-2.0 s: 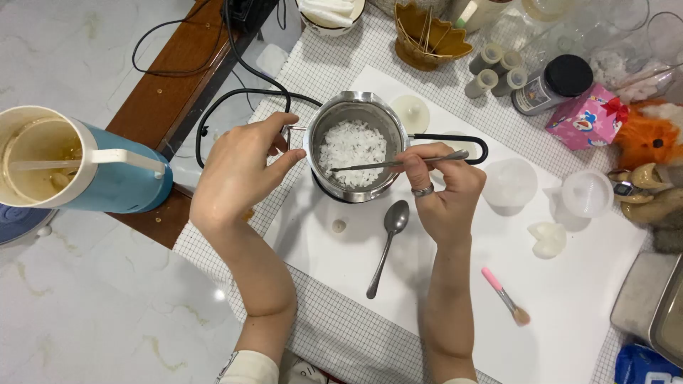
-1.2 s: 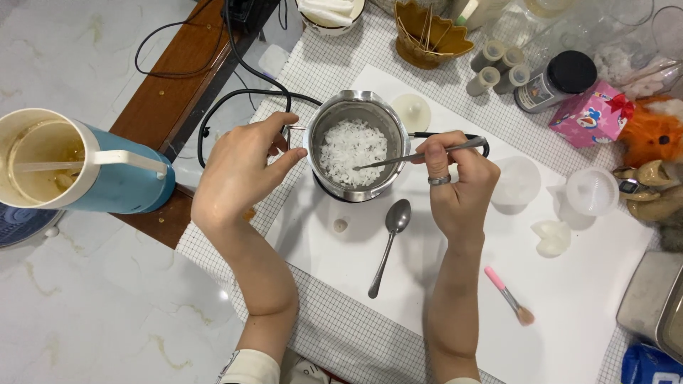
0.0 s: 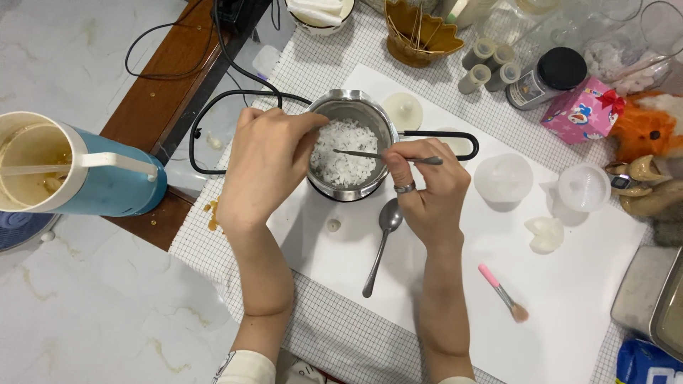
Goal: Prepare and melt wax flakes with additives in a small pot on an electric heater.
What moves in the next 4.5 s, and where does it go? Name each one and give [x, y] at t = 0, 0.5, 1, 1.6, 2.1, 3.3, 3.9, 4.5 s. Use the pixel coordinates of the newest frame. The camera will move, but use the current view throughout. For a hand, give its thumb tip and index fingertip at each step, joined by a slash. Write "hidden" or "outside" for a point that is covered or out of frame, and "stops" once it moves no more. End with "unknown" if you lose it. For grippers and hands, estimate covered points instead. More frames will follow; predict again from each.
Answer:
thin double-ended metal spatula: [387, 157] [384, 155] [445, 150] [459, 140] [458, 139] [471, 143] [475, 148] [477, 149]
left hand: [312, 138]/[327, 128] [311, 142]/[320, 132] [317, 148]/[324, 135] [365, 159]/[376, 133] [367, 142]/[373, 141] [382, 153]/[386, 136] [393, 150]/[387, 154] [400, 154]/[391, 161]
right hand: [391, 152]/[385, 159] [389, 145]/[383, 155] [488, 138]/[458, 151] [521, 127]/[491, 138] [518, 128]/[487, 136] [504, 134]/[476, 141] [512, 136]/[483, 146] [520, 135]/[486, 146]

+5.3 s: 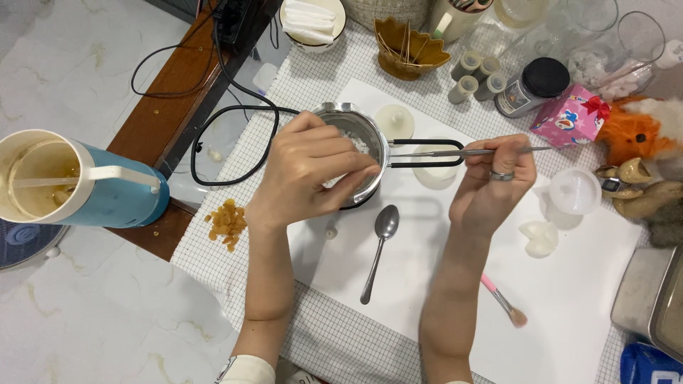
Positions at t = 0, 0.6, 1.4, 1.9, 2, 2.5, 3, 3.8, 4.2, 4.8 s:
thin double-ended metal spatula: [494, 151] [499, 158] [473, 162] [468, 167] [468, 167] [496, 162] [475, 162] [435, 196] [419, 207] [411, 214]
left hand: [379, 162]/[373, 172] [351, 154]/[353, 146] [378, 152]/[369, 156] [374, 166]/[373, 166] [374, 165]/[373, 166] [365, 150]/[364, 157] [413, 160]/[419, 152] [403, 157]/[422, 144] [428, 169]/[444, 163] [425, 180]/[441, 178]
right hand: [524, 142]/[492, 150] [545, 150]/[515, 158] [514, 154]/[488, 162] [516, 160]/[491, 168] [516, 158]/[492, 166] [544, 156]/[514, 164] [523, 160]/[499, 161] [463, 233]/[442, 195] [418, 222]/[406, 212] [405, 225]/[401, 228]

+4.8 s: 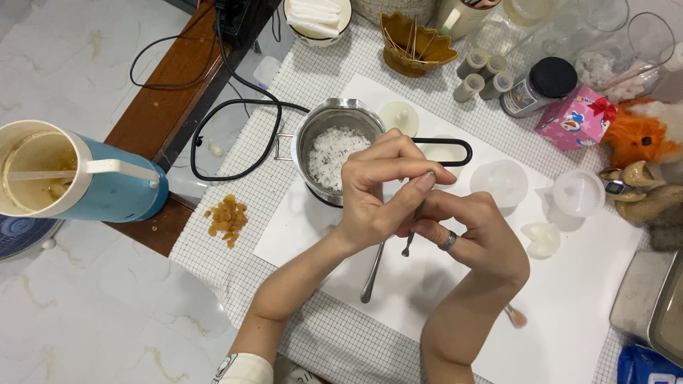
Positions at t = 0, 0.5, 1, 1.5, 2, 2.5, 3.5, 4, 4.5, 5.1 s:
thin double-ended metal spatula: [418, 212] [417, 211] [424, 208] [443, 191] [443, 188] [429, 188] hidden hidden hidden [472, 168]
left hand: [434, 179]/[451, 176] [435, 173]/[451, 169] [437, 170]/[450, 162] [363, 124]/[371, 127] [359, 148]/[371, 133] [402, 159]/[403, 159] [338, 123]/[340, 130] [343, 126]/[341, 127] [339, 126]/[336, 125] [312, 132]/[330, 133]
right hand: [410, 223]/[406, 227] [410, 227]/[406, 226] [415, 226]/[409, 224] [443, 208]/[440, 196] [438, 195]/[436, 188] [432, 195]/[426, 186] unknown

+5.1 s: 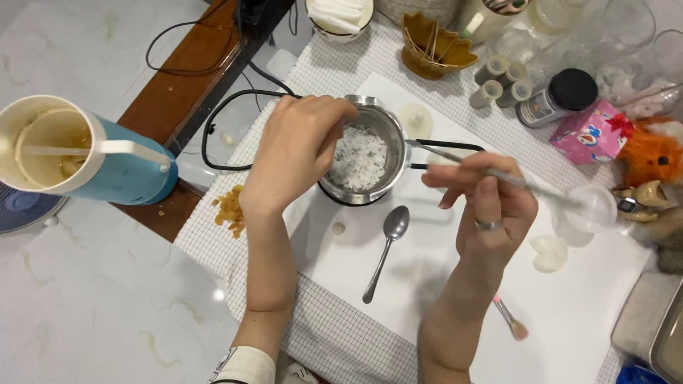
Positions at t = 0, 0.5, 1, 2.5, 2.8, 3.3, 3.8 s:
thin double-ended metal spatula: [497, 174] [437, 164] [401, 164] [410, 159] [417, 155] [398, 157] [395, 157]
left hand: [334, 124]/[352, 126] [334, 117]/[337, 116] [323, 163]/[314, 104] [312, 146]/[309, 120] stops
right hand: [487, 181]/[477, 159] [418, 151]/[403, 153] [395, 155]/[391, 164] [411, 155]/[399, 158] [417, 153]/[403, 153] [397, 159]/[386, 158] [395, 159]/[386, 159]

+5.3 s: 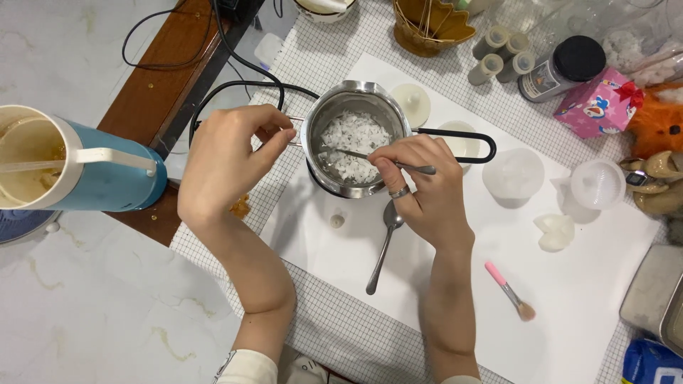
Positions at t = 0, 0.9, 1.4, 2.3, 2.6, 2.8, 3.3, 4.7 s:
thin double-ended metal spatula: [379, 159] [376, 164] [399, 174] [371, 169] [374, 177] [408, 163] [414, 169] [442, 147]
left hand: [291, 131]/[291, 135] [279, 135]/[291, 123] [286, 120]/[287, 108] [287, 122]/[289, 106] [288, 123]/[287, 105] [289, 123]/[285, 101] [285, 131]/[277, 134] [298, 140]/[300, 140]
right hand: [381, 160]/[376, 163] [373, 163]/[366, 167] [393, 167]/[387, 174] [368, 169]/[362, 171] [371, 174]/[365, 174] [400, 157]/[393, 163] [411, 157]/[404, 170] [436, 140]/[428, 147]

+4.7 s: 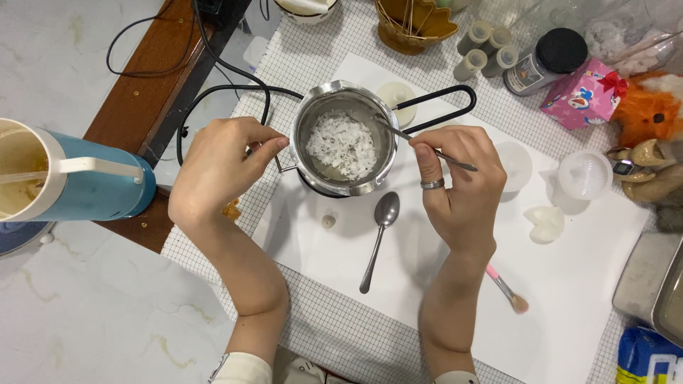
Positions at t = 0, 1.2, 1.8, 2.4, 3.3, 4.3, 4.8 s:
thin double-ended metal spatula: [425, 146] [417, 145] [388, 144] [403, 136] [382, 141] [378, 142] [374, 143]
left hand: [284, 144]/[287, 144] [283, 140]/[286, 136] [280, 142]/[287, 133] [283, 140]/[285, 129] stops
right hand: [419, 140]/[411, 147] [414, 135]/[406, 146] [385, 142]/[380, 147] [404, 134]/[396, 136] [380, 140]/[372, 139] [373, 145]/[366, 143] [371, 145]/[363, 143]

